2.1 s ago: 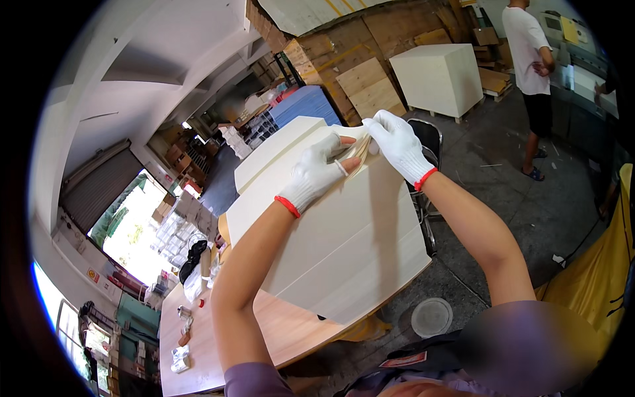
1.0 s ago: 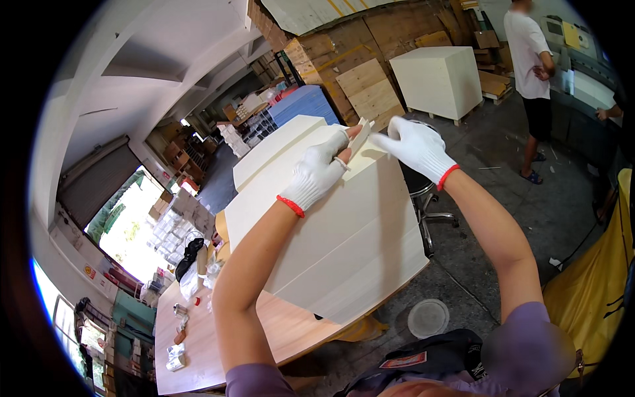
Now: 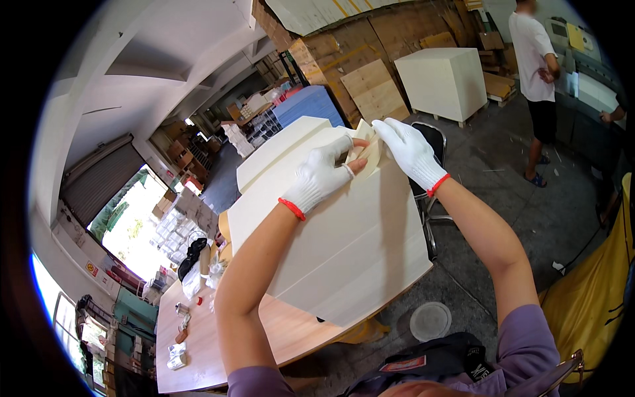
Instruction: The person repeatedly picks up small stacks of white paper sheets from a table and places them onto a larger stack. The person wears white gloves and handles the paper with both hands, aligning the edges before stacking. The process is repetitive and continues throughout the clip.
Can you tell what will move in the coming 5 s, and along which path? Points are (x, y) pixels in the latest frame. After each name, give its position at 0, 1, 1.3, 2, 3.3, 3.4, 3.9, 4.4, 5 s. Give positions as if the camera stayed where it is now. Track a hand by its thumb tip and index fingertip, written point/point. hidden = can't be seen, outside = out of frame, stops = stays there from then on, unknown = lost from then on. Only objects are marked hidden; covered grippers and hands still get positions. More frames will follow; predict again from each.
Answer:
right hand: (377, 122)/(384, 136) (392, 127)/(407, 142) (380, 151)/(404, 156) (377, 125)/(388, 144) (379, 127)/(390, 144) stops

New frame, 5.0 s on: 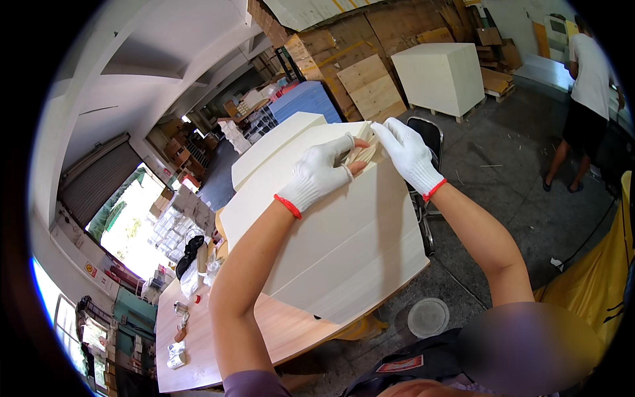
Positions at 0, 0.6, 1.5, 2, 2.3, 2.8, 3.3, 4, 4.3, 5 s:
bunch of white paper sheets: (291, 169) (291, 170) (290, 170) (290, 169) (291, 169) (292, 168) (293, 168) (293, 168) (293, 168) (281, 182)
left hand: (358, 168)/(361, 146) (351, 168)/(355, 150) (361, 165)/(355, 150) (351, 153)/(356, 139) (361, 164)/(356, 151) (355, 158)/(362, 148) (360, 163)/(362, 150) (355, 158)/(362, 152) (362, 167)/(363, 150) (349, 171)/(342, 138)
right hand: (375, 125)/(385, 141) (376, 150)/(398, 153) (376, 124)/(384, 141) (373, 124)/(385, 142) (375, 124)/(386, 142) (375, 126)/(384, 142) (375, 125)/(385, 141) (375, 131)/(386, 145) (376, 130)/(389, 146) (352, 133)/(346, 144)

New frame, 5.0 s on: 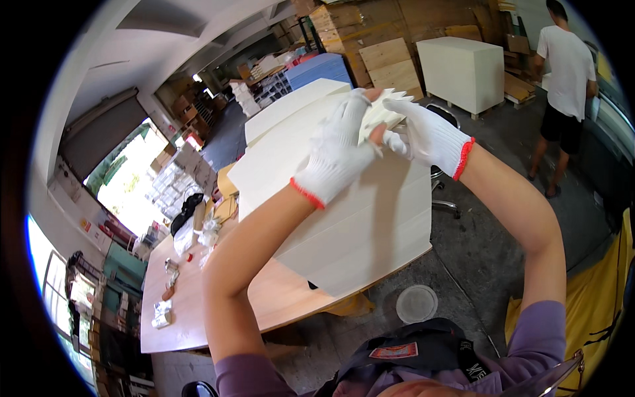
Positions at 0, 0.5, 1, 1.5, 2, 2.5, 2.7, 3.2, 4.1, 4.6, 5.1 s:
bunch of white paper sheets: (303, 141) (293, 146) (338, 184) (339, 187) (194, 246) (258, 301) (262, 297) (257, 298) (271, 295) stops
bunch of white paper sheets: hidden hidden hidden hidden (308, 163) (308, 163) (308, 163) (308, 163) (307, 138) stops
left hand: (379, 139)/(378, 104) (350, 216)/(350, 204) (275, 233)/(296, 219) (270, 237)/(280, 227) (217, 317)/(217, 303) (268, 324)/(267, 323) (269, 322)/(272, 320) (255, 322)/(267, 317) (370, 138)/(371, 130) (380, 135)/(380, 118) (377, 128)/(379, 106)
right hand: (384, 102)/(375, 113) (371, 112)/(372, 120) (471, 121)/(467, 138) (462, 121)/(452, 130) (204, 161)/(213, 122) (339, 150)/(335, 125) (357, 154)/(351, 130) (426, 128)/(411, 122) (392, 110)/(409, 113) (407, 94)/(407, 113) (404, 95)/(408, 117)

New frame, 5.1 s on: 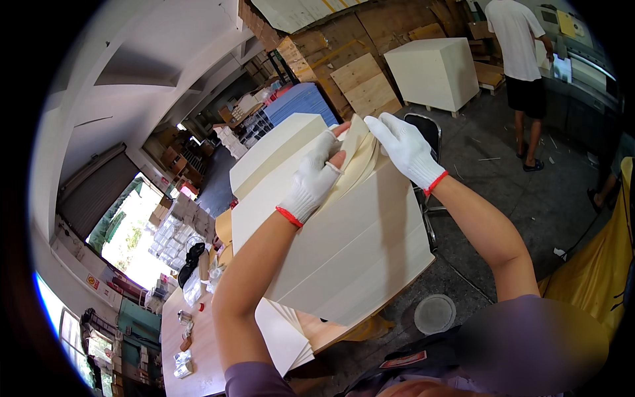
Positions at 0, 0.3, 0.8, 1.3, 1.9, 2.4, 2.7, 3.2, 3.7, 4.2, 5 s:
left hand: (350, 158)/(348, 135) (360, 167)/(355, 147) (341, 157)/(349, 147) (359, 162)/(355, 150) (363, 170)/(357, 151) (365, 170)/(359, 149) (363, 168)/(358, 148) (351, 159)/(353, 131) (361, 161)/(354, 145) (363, 166)/(357, 146) (349, 159)/(359, 143)

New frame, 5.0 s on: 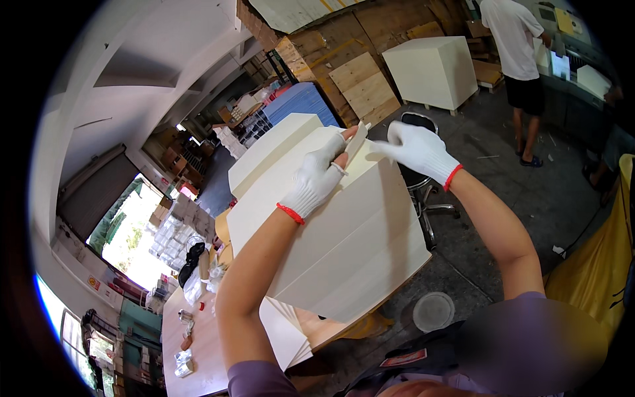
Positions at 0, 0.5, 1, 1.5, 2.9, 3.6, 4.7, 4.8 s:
left hand: (344, 157)/(354, 142) (347, 155)/(353, 149) (358, 164)/(354, 146) (355, 162)/(356, 148) (355, 159)/(353, 145) (354, 158)/(353, 142) (357, 163)/(358, 150) (359, 165)/(358, 151)
right hand: (374, 140)/(395, 148) (364, 123)/(378, 137) (371, 122)/(381, 139) (369, 122)/(382, 139) (365, 133)/(375, 138) (371, 125)/(381, 141) stops

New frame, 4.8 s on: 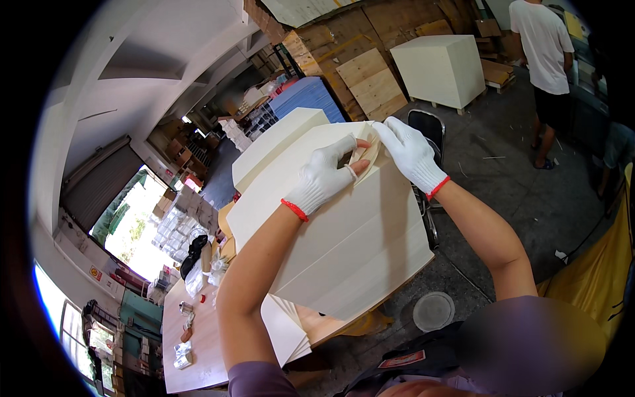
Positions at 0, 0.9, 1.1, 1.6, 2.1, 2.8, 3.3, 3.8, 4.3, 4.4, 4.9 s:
right hand: (376, 123)/(387, 139) (377, 124)/(388, 139) (385, 121)/(393, 135) (382, 153)/(398, 150) (372, 124)/(380, 141) (377, 124)/(385, 142) stops

